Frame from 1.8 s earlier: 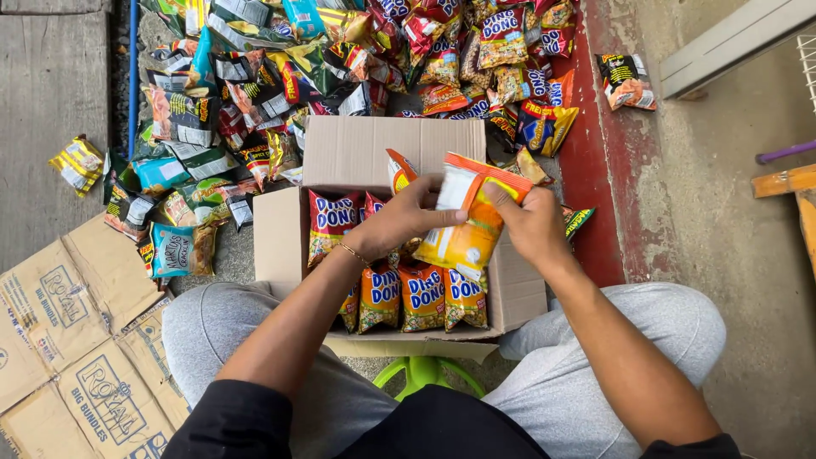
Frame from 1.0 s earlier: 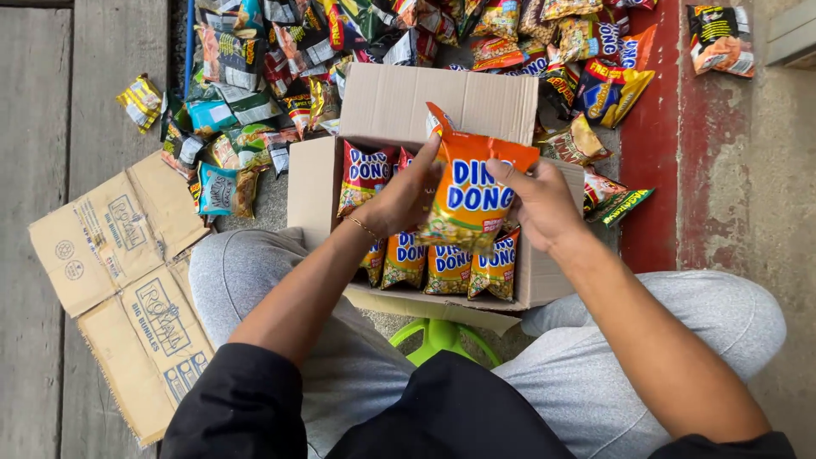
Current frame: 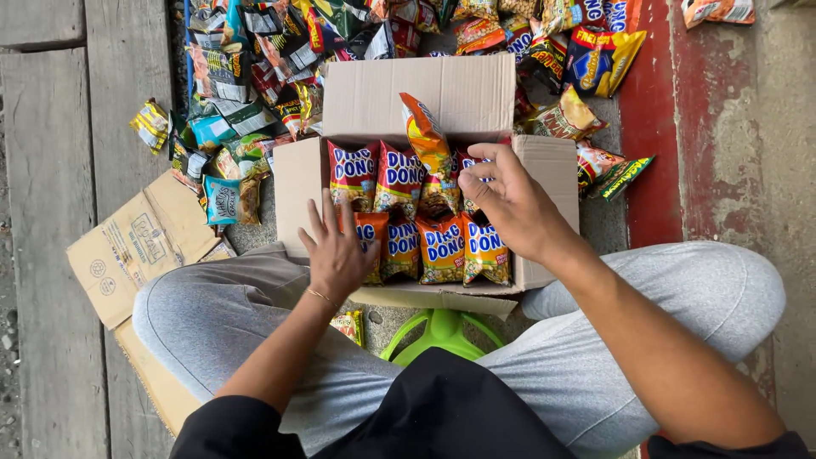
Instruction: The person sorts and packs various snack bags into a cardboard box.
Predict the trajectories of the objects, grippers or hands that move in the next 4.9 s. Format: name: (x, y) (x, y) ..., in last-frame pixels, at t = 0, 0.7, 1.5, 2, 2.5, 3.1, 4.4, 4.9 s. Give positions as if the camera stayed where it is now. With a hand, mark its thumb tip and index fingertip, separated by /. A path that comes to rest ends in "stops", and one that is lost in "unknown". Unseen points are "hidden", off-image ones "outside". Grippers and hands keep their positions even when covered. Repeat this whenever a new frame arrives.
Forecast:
orange Ding Dong snack bag: (367, 246) (367, 255) (359, 255) (358, 252) (354, 250) (343, 249) stops
orange Ding Dong snack bag: (426, 138) (426, 138) (426, 138) (426, 138) (426, 138) (411, 130) (391, 255) (391, 261)
left hand: (378, 241)/(340, 196) (383, 264)/(356, 198) (344, 248)/(357, 225) (343, 251)/(358, 218) (348, 260)/(357, 209) (403, 112)/(393, 112) (358, 129)/(345, 114) (368, 147)/(357, 134)
right hand: (465, 181)/(470, 157) (456, 206)/(469, 163) (443, 232)/(453, 171) (449, 236)/(450, 181) (459, 239)/(457, 190) (490, 180)/(493, 143) (397, 287)/(379, 229) (396, 295)/(387, 227)

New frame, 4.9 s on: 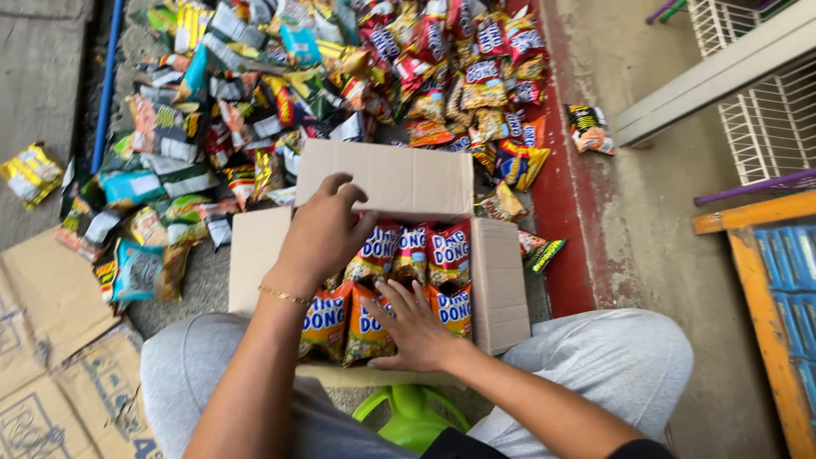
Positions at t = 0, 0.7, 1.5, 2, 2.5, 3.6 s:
orange Ding Dong snack bag: (369, 326) (393, 321) (395, 321) stops
left hand: (374, 217)/(360, 205) (396, 286)/(386, 274) stops
right hand: (373, 363)/(368, 293) (472, 325)/(465, 287) (464, 340)/(461, 309) stops

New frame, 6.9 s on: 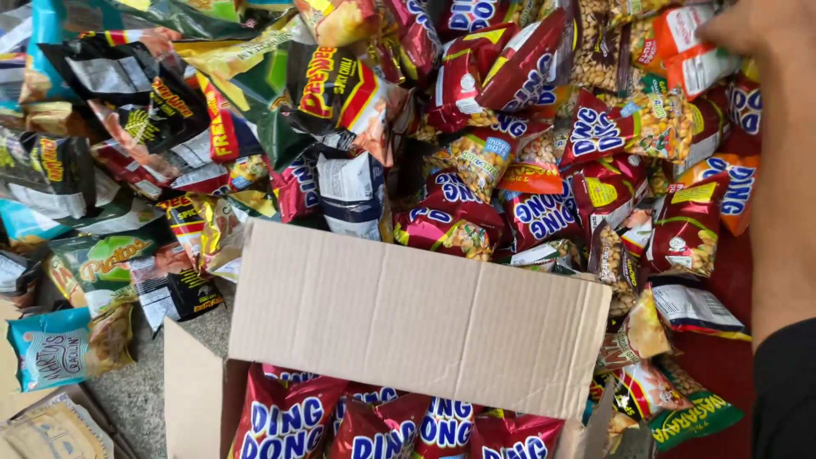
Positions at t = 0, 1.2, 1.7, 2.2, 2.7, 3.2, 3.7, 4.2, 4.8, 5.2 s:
orange Ding Dong snack bag: hidden (633, 163) (648, 170) (530, 181) outside outside outside outside stops
red Ding Dong snack bag: hidden hidden hidden hidden hidden hidden (523, 192) (628, 195) outside outside
right hand: (692, 38)/(726, 1) (641, 168)/(646, 127) (665, 162)/(662, 113) (540, 147)/(555, 114) (787, 396)/(801, 394) (662, 415)/(691, 356) (579, 224)/(533, 207) (678, 227)/(685, 225) outside outside

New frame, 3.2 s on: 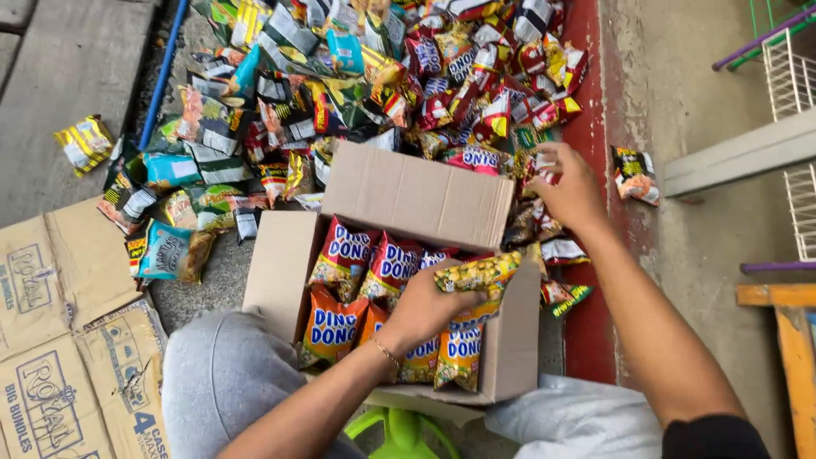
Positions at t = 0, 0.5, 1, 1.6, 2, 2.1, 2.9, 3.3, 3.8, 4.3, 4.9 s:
orange Ding Dong snack bag: (478, 283) (397, 345) (409, 397) stops
red Ding Dong snack bag: hidden (483, 144) (520, 128) (540, 408) (540, 408) (527, 404) (591, 369) (590, 330) (605, 342) (582, 336) (585, 325)
left hand: (483, 300)/(476, 280) (466, 389)/(453, 385) (437, 290)/(425, 275) (522, 308)/(519, 295) (442, 229)/(428, 232) (456, 236)/(446, 235) (507, 298)/(521, 312) (508, 309)/(504, 288) (507, 317)/(507, 300) (503, 305)/(500, 297) (493, 291)/(486, 283)
right hand: (534, 179)/(537, 151) (509, 160)/(488, 158) (543, 144)/(545, 144) (524, 342)/(538, 298) (516, 389)/(515, 338) (518, 414)/(511, 373) (560, 344)/(556, 337) (560, 278)/(558, 271) (540, 284)/(536, 287) (534, 274)/(530, 279) (509, 292)/(493, 275)

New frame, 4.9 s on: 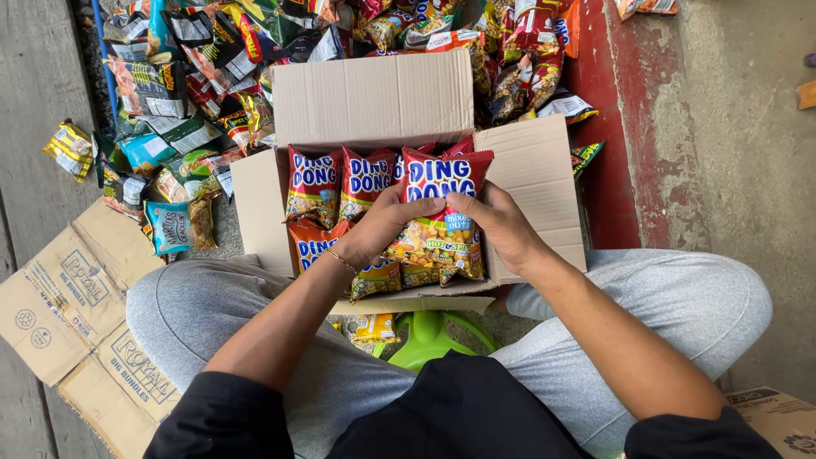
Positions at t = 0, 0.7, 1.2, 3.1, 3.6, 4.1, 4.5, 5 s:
orange Ding Dong snack bag: (371, 328) (371, 328) (371, 328) (371, 328) (371, 328) (371, 328) (371, 328) (339, 194)
red Ding Dong snack bag: (440, 212) (516, 192) (556, 160) (521, 174) (553, 177) (569, 176) (615, 172) (585, 155)
left hand: (438, 200)/(441, 194) (390, 308)/(383, 309) (376, 322)/(378, 309) unknown
right hand: (455, 196)/(446, 183) (474, 184)/(448, 186) (495, 171)/(472, 167) (597, 150)/(572, 127) (604, 152)/(586, 126) (609, 147)/(587, 115) (589, 149)/(573, 127) (561, 149)/(547, 129)

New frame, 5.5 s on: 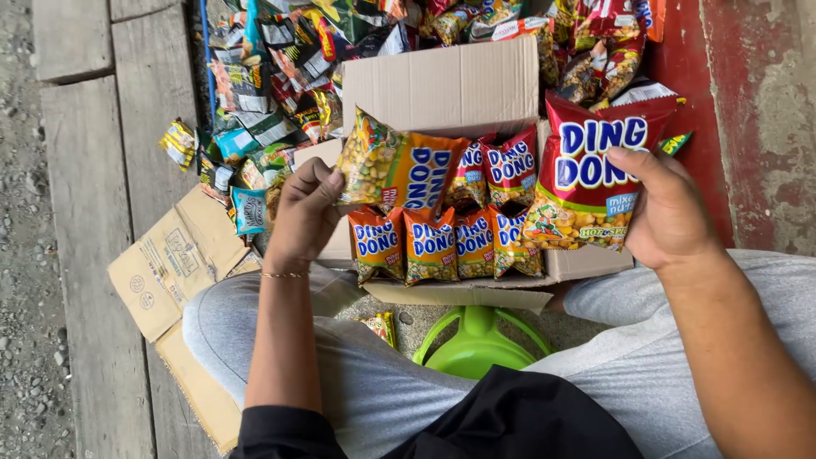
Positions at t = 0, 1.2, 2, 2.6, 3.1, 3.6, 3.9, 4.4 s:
orange Ding Dong snack bag: (398, 168) (372, 134) (338, 157) (338, 157) (338, 157) (338, 157) hidden hidden
red Ding Dong snack bag: (594, 172) (578, 191) (492, 209) (487, 215) (480, 214) (438, 182) (447, 179) (453, 167)
left hand: (339, 175)/(333, 191) (343, 153)/(350, 164) (491, 206)/(495, 193) (487, 209)/(486, 190) (479, 210)/(455, 193) (275, 130)/(289, 116) (250, 131)/(267, 117) (249, 134)/(266, 119)
right hand: (618, 152)/(603, 125) (600, 166)/(587, 143) (517, 184)/(501, 171) (537, 175)/(515, 183) (485, 269)/(483, 165) (452, 213)/(422, 142) (460, 217)/(431, 142) (406, 212)/(389, 155)

